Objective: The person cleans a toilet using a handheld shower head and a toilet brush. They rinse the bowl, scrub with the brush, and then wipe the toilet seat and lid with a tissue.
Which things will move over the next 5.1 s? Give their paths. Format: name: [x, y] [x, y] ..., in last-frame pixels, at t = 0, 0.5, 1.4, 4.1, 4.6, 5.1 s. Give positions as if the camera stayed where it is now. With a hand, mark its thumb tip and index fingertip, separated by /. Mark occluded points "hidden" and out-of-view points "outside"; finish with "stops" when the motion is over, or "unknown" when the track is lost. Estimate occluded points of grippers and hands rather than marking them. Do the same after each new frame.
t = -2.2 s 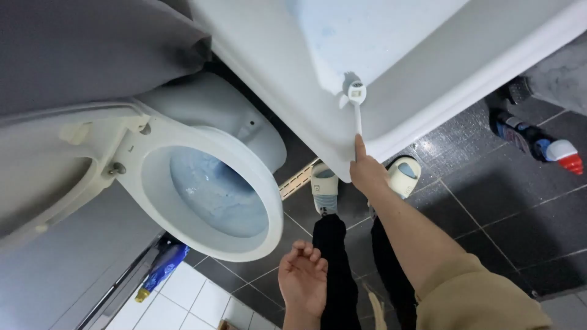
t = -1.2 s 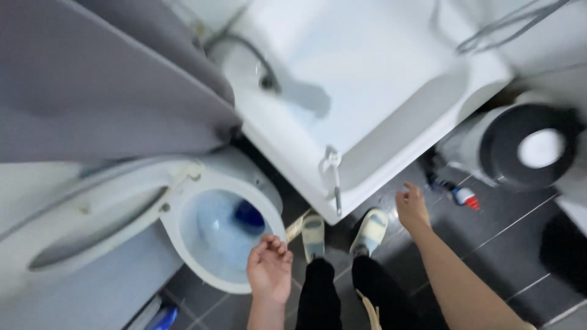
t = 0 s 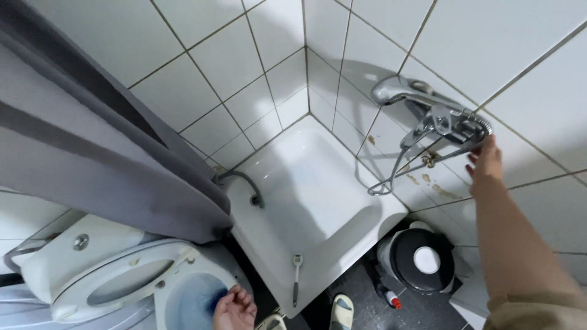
chrome handheld shower head with hose: [465, 146] [458, 142] [226, 292] outside outside outside
left hand: [233, 295]/[236, 291] [260, 276]/[271, 269] [241, 293]/[245, 289] outside outside outside
right hand: [493, 137]/[479, 141] [435, 111]/[422, 118] [435, 122]/[433, 108] unknown

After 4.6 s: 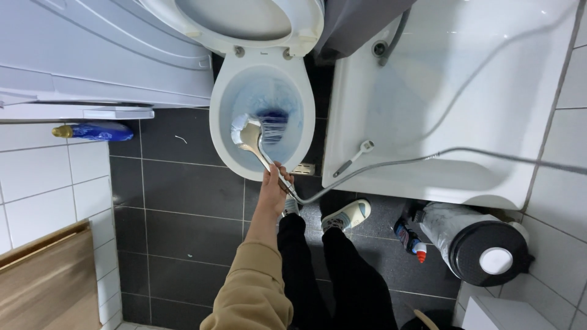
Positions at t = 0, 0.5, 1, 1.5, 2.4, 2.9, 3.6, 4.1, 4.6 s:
chrome handheld shower head with hose: [259, 153] [257, 161] [256, 164] [244, 146] [241, 132] [259, 157] [280, 141] [265, 123] [226, 100]
left hand: [270, 164]/[279, 165] [276, 173]/[283, 174] [270, 174]/[278, 176] [237, 174]/[246, 168] [197, 206]/[209, 204] [184, 210]/[195, 207] [132, 173]/[143, 171] [132, 165]/[144, 165] [132, 171]/[142, 170]

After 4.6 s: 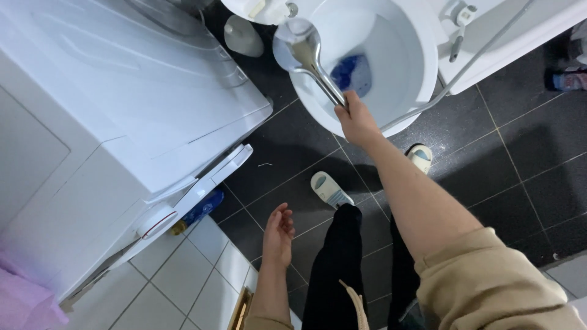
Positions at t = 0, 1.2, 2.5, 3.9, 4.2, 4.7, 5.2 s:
chrome handheld shower head with hose: [317, 72] [372, 114] [328, 113] [392, 102] [412, 89] [419, 88] [417, 89]
left hand: [279, 212]/[286, 205] [287, 208]/[294, 201] [296, 212]/[302, 205] [298, 210]/[305, 202] [295, 210]/[302, 203] [298, 210]/[305, 202] [300, 208]/[307, 202]
right hand: [338, 107]/[340, 103] [393, 146]/[400, 140] [367, 126]/[372, 115] [395, 138]/[390, 147] [401, 117]/[385, 128] [407, 118]/[395, 131] [405, 119]/[394, 134]

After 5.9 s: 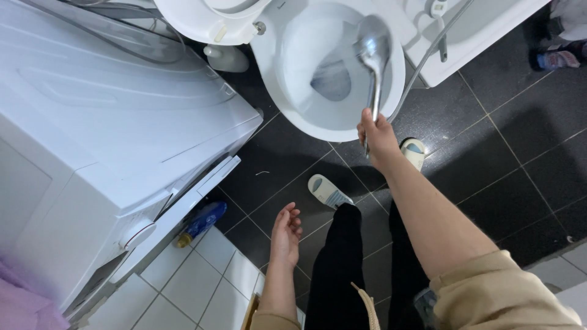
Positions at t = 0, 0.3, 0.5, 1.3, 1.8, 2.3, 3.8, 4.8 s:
chrome handheld shower head with hose: [377, 73] [356, 99] [347, 109] [316, 128] [343, 101] [369, 90] [401, 64] [319, 139]
left hand: [287, 211]/[293, 204] [288, 212]/[294, 204] [287, 212]/[294, 205] [285, 214]/[291, 206] [283, 214]/[290, 207] [283, 212]/[289, 205] [289, 213]/[296, 206] [322, 173]/[330, 168]
right hand: [366, 107]/[362, 122] [365, 130]/[372, 137] [368, 131]/[380, 135] [352, 125]/[358, 113] [364, 120]/[378, 119] [363, 113]/[353, 131] [382, 92]/[369, 106] [347, 151]/[354, 142]

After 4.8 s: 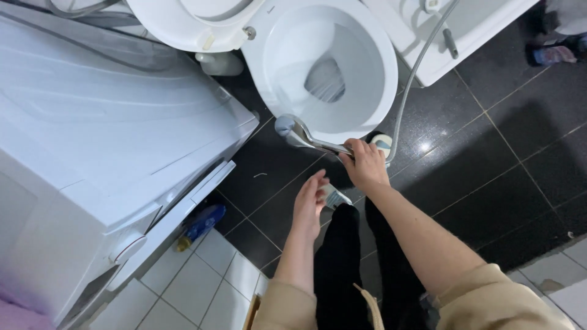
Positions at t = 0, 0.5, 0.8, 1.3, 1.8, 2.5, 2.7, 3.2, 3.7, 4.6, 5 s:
white toilet brush with grey grip: [445, 27] [445, 27] [445, 27] [445, 27] [445, 27] [445, 27] [445, 27] [445, 27] [446, 27] [544, 27] [375, 82]
chrome handheld shower head with hose: [312, 143] [313, 136] [317, 134] [323, 144] [327, 135] [328, 128] [325, 133] [318, 132] [312, 143] [296, 129] [290, 130]
left hand: [315, 179]/[323, 173] [330, 131]/[319, 140] [338, 128]/[329, 137] [344, 139]/[337, 144] [347, 131]/[343, 135] [348, 125]/[348, 128] [347, 130]/[343, 133] [337, 130]/[333, 133] [329, 142]/[327, 142] [315, 133]/[310, 131] [308, 137]/[299, 136]
right hand: [341, 155]/[348, 146] [348, 148]/[350, 135] [353, 139]/[353, 128] [332, 106]/[330, 103] [315, 103]/[316, 99] [317, 101]/[320, 103] [326, 83]/[330, 87] [459, 44]/[462, 35] [450, 52]/[456, 31] [560, 63]/[569, 50] [403, 101]/[392, 84]

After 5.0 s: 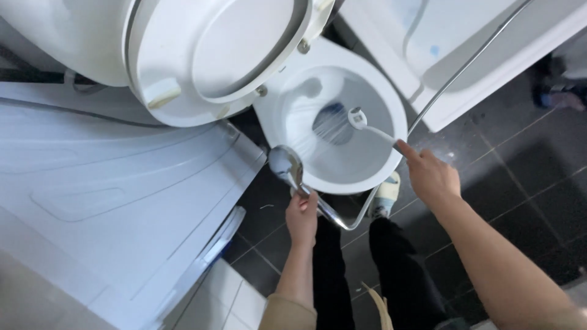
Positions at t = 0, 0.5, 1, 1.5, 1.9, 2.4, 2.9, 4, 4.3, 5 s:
white toilet brush with grey grip: [382, 135] [356, 170] [319, 140] [316, 144] [316, 147] [321, 151] [313, 138] [312, 117] [325, 168] [360, 167]
chrome handheld shower head with hose: [299, 185] [291, 181] [287, 176] [287, 174] [286, 173] [286, 172] [287, 173] [288, 170] [289, 173] [301, 176]
left hand: [316, 194]/[307, 190] [306, 191]/[305, 194] [300, 185]/[300, 186] [300, 183]/[299, 180] [299, 182]/[297, 179] [300, 182]/[297, 179] [300, 182]/[298, 179] [301, 179]/[299, 177] [303, 181]/[299, 178] [314, 183]/[312, 183]
right hand: [411, 164]/[400, 145] [370, 192]/[366, 176] [321, 157]/[326, 155] [319, 166]/[325, 158] [324, 174]/[328, 161] [327, 178]/[331, 160] [316, 161]/[322, 151] [315, 137]/[321, 132] [349, 192]/[336, 173] [378, 185]/[367, 174]

